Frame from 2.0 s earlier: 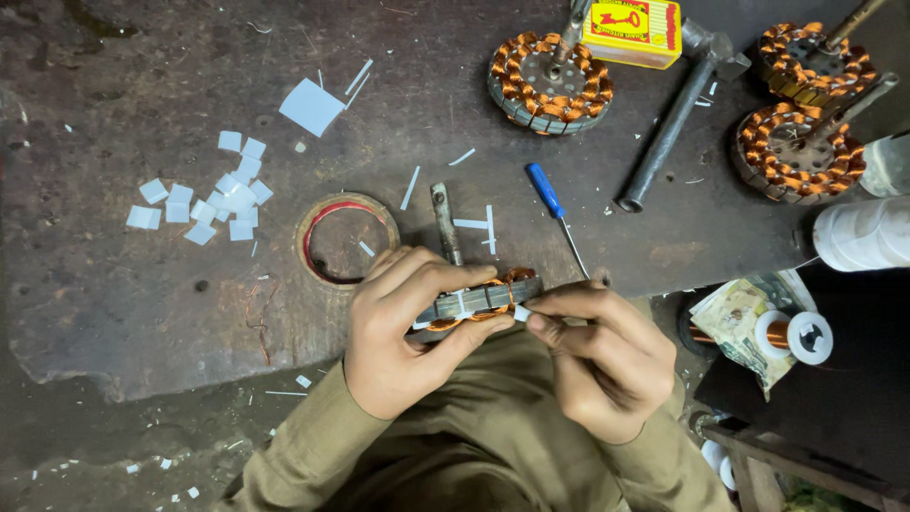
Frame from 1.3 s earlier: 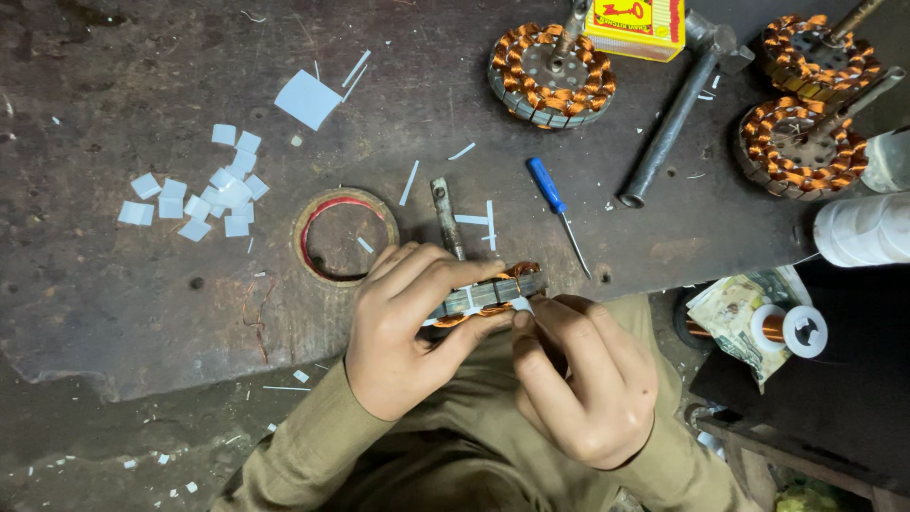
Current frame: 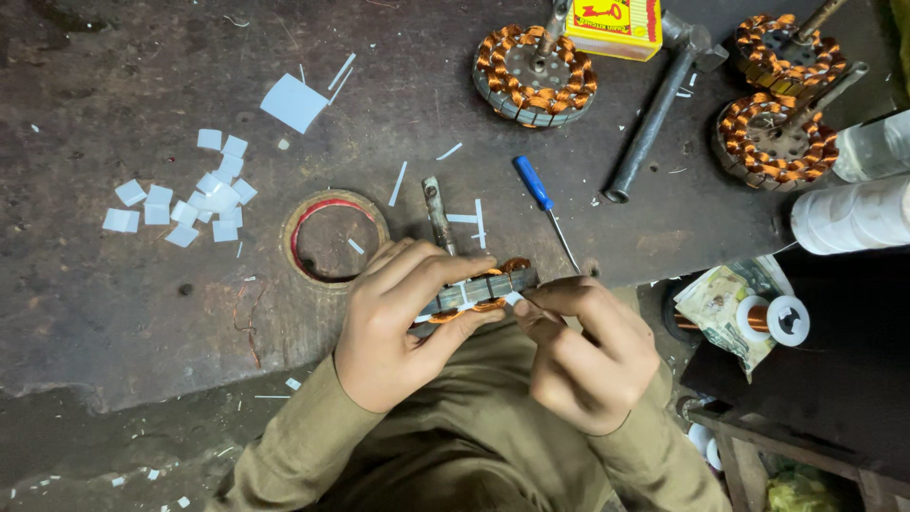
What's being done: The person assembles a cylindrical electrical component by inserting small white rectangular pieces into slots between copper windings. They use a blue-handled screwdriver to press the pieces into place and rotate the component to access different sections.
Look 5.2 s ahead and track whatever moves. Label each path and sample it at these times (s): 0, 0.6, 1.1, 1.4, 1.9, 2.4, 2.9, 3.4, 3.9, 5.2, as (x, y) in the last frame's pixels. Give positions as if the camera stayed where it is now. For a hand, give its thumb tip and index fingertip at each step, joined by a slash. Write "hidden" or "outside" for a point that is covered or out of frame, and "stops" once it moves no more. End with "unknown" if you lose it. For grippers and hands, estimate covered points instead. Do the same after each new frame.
copper-wound stator with metal shaft: (473, 292) (474, 278) (475, 289) (483, 300) (484, 294) (487, 299) (485, 299) (482, 304) stops
small white insulation piece: (513, 299) (508, 280) (517, 298) (522, 309) (527, 307) (532, 314) (528, 318) (534, 312) (555, 288) (536, 300)
left hand: (493, 315)/(481, 260) (479, 302)/(479, 256) (485, 308)/(485, 262) (493, 317)/(493, 273) (495, 311)/(489, 266) (497, 313)/(494, 269) (500, 320)/(492, 275) (499, 324)/(489, 273) (499, 322)/(509, 276) (508, 331)/(498, 276)
right hand: (541, 344)/(537, 319) (515, 339)/(516, 310) (541, 334)/(523, 310) (531, 355)/(531, 333) (540, 332)/(550, 307) (536, 337)/(571, 341) (555, 338)/(556, 323) (556, 330)/(568, 323) (577, 301)/(569, 280) (546, 307)/(561, 294)

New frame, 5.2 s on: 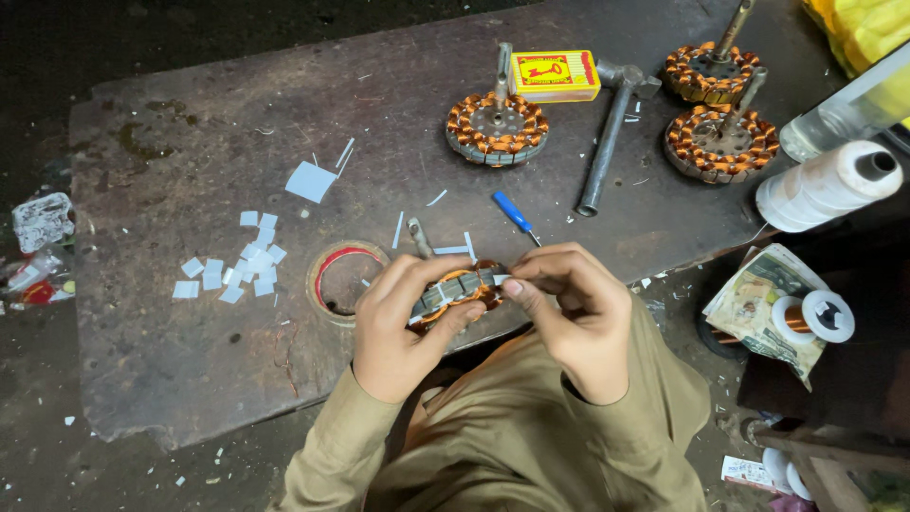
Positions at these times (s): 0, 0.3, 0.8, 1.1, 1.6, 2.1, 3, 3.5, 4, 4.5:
small white insulation piece: (502, 280) (490, 291) (491, 295) (492, 291) (493, 284) (491, 283) (496, 287) (496, 280) (493, 278) (501, 259)
right hand: (512, 285)/(521, 270) (523, 308)/(515, 294) (516, 308)/(507, 301) (527, 315)/(510, 305) (520, 322)/(500, 292) (543, 324)/(506, 295) (530, 302)/(515, 287) (530, 314)/(510, 288) (533, 302)/(512, 279) (513, 257)/(510, 245)

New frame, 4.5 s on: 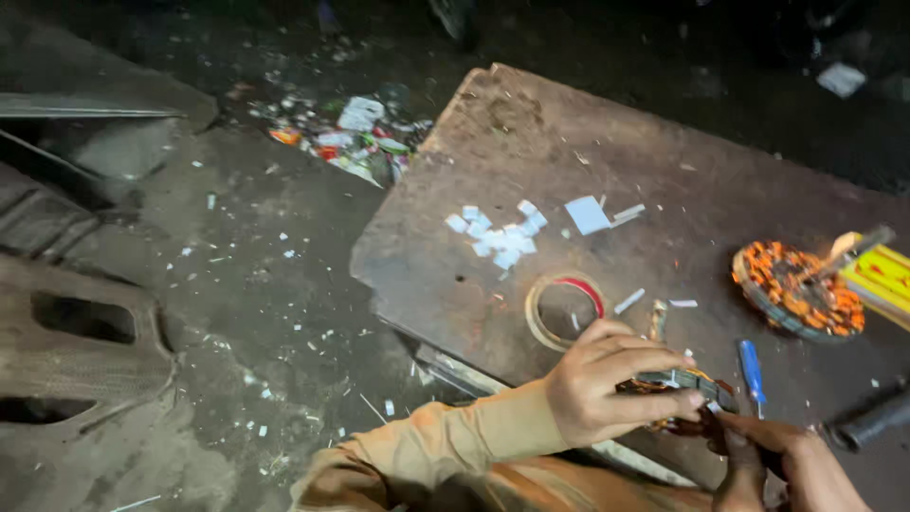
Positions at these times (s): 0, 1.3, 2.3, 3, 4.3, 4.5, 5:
copper-wound stator with metal shaft: (674, 388) (677, 388) (695, 384) (699, 386) (704, 429) (688, 420) (719, 385)
small white insulation piece: (714, 407) (714, 408) (721, 417) (742, 421) hidden hidden hidden
blue-handled screwdriver: (758, 397) (758, 397) (758, 397) (758, 397) (758, 397) (758, 397) (753, 371)
left hand: (682, 417)/(701, 401) (672, 404)/(706, 400) (688, 410)/(722, 401) (692, 412)/(732, 399) (710, 402)/(750, 377) (690, 421)/(751, 381) (689, 385)/(712, 342)
right hand: (729, 416)/(736, 402) (752, 438)/(742, 426) (737, 469)/(745, 429) (773, 441)/(780, 421) (780, 340)/(710, 318) (738, 333)/(688, 318) (822, 290)/(743, 278)

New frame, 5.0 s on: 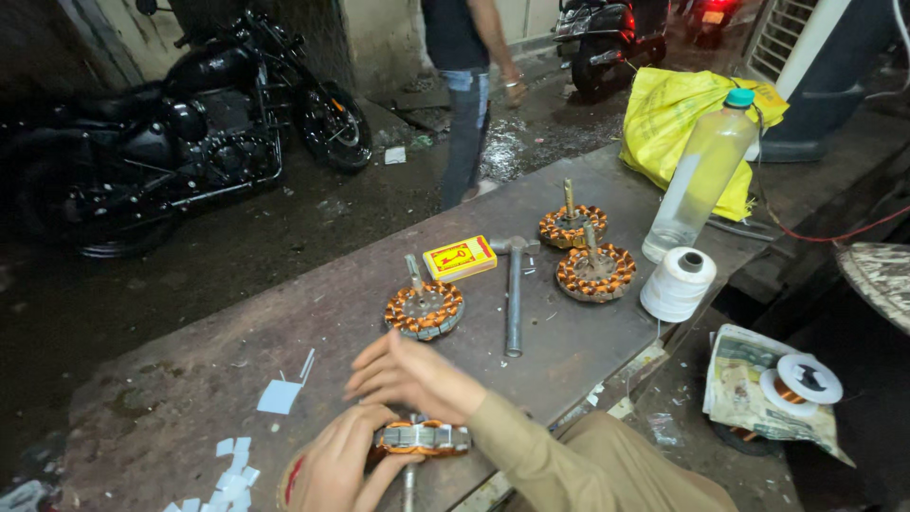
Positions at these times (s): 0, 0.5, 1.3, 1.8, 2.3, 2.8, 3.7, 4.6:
copper-wound stator with metal shaft: (419, 437) (383, 417) (369, 421) (366, 417) (367, 420) (369, 416) stops
blue-handled screwdriver: (453, 379) (441, 372) (450, 406) (430, 416) (444, 427) (482, 415) (473, 395) (467, 446)
left hand: (410, 457)/(388, 421) (391, 421)/(372, 405) (391, 444)/(370, 404) (389, 433)/(368, 403) stops
right hand: (396, 337)/(368, 366) (437, 385)/(459, 365) (453, 404)/(466, 371) (429, 425)/(441, 395) (447, 442)/(466, 428) (491, 425)/(506, 415) (477, 394)/(492, 387) (475, 451)/(495, 449)

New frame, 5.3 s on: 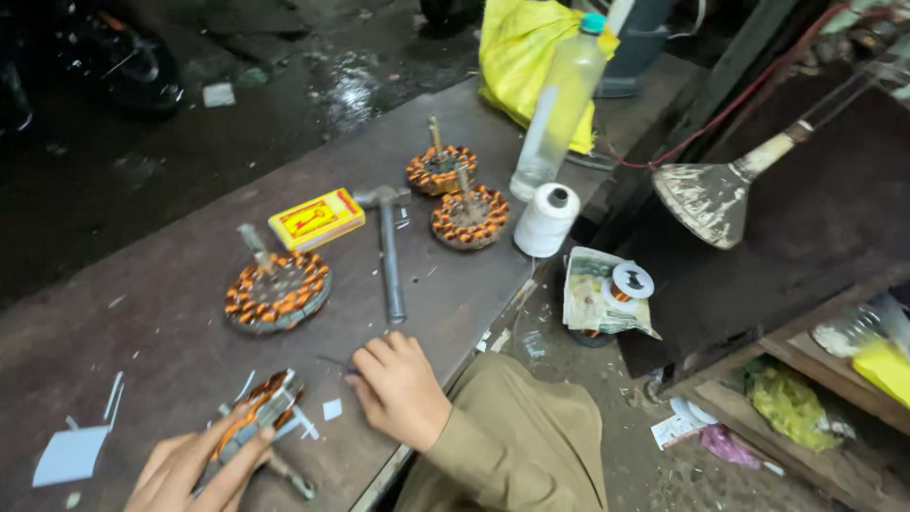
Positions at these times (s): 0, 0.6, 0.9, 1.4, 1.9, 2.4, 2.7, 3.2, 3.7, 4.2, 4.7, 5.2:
copper-wound stator with metal shaft: (253, 424) (259, 407) (254, 401) (243, 410) (228, 432) (231, 422) (228, 415) (228, 420) (222, 420) (217, 412) (223, 432) (211, 423)
blue-handled screwdriver: (355, 373) (342, 358) stops
left hand: (261, 456)/(267, 430) (267, 439)/(260, 414) (265, 436)/(260, 417) (269, 441)/(259, 413) (249, 455)/(209, 413) (242, 439)/(209, 415) (228, 439)/(202, 416) (232, 440)/(199, 420) (219, 444)/(188, 423) (210, 450)/(182, 427) (220, 465)/(185, 446) (210, 471)/(169, 444)
right hand: (355, 381)/(358, 369) (289, 444)/(292, 435) (280, 446)/(274, 439) (276, 456)/(266, 452) (350, 459)/(344, 452) (483, 468)/(496, 475) (444, 383)/(448, 368) (432, 351)/(428, 332) (436, 336)/(446, 325) (453, 350)/(474, 337) (399, 343)/(407, 319) (411, 334)/(412, 316)

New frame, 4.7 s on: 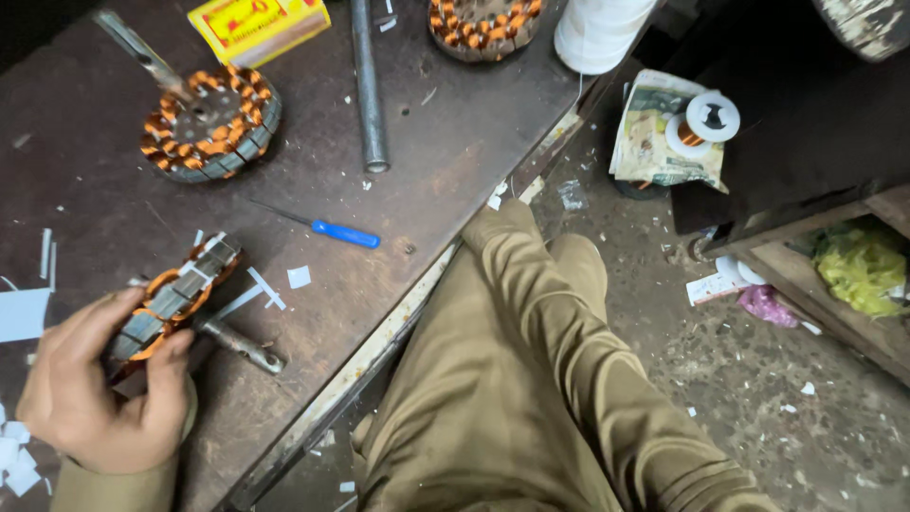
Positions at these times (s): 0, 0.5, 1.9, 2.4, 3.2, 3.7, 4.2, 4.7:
copper-wound stator with metal shaft: (171, 302) (150, 292) (158, 299) (167, 297) (165, 292) (174, 281) (209, 266) (230, 260)
left hand: (174, 336)/(121, 316) (157, 344)/(102, 313) (166, 336)/(114, 316) (187, 315)/(124, 296) (188, 306)/(132, 288) (186, 303)/(130, 275) (221, 292)/(175, 261) (233, 267)/(221, 232)
right hand: (415, 199)/(426, 173) (430, 190)/(433, 169) (432, 198)/(438, 172) (426, 201)/(433, 167) (464, 235)/(485, 246) (480, 230)/(495, 235) stops

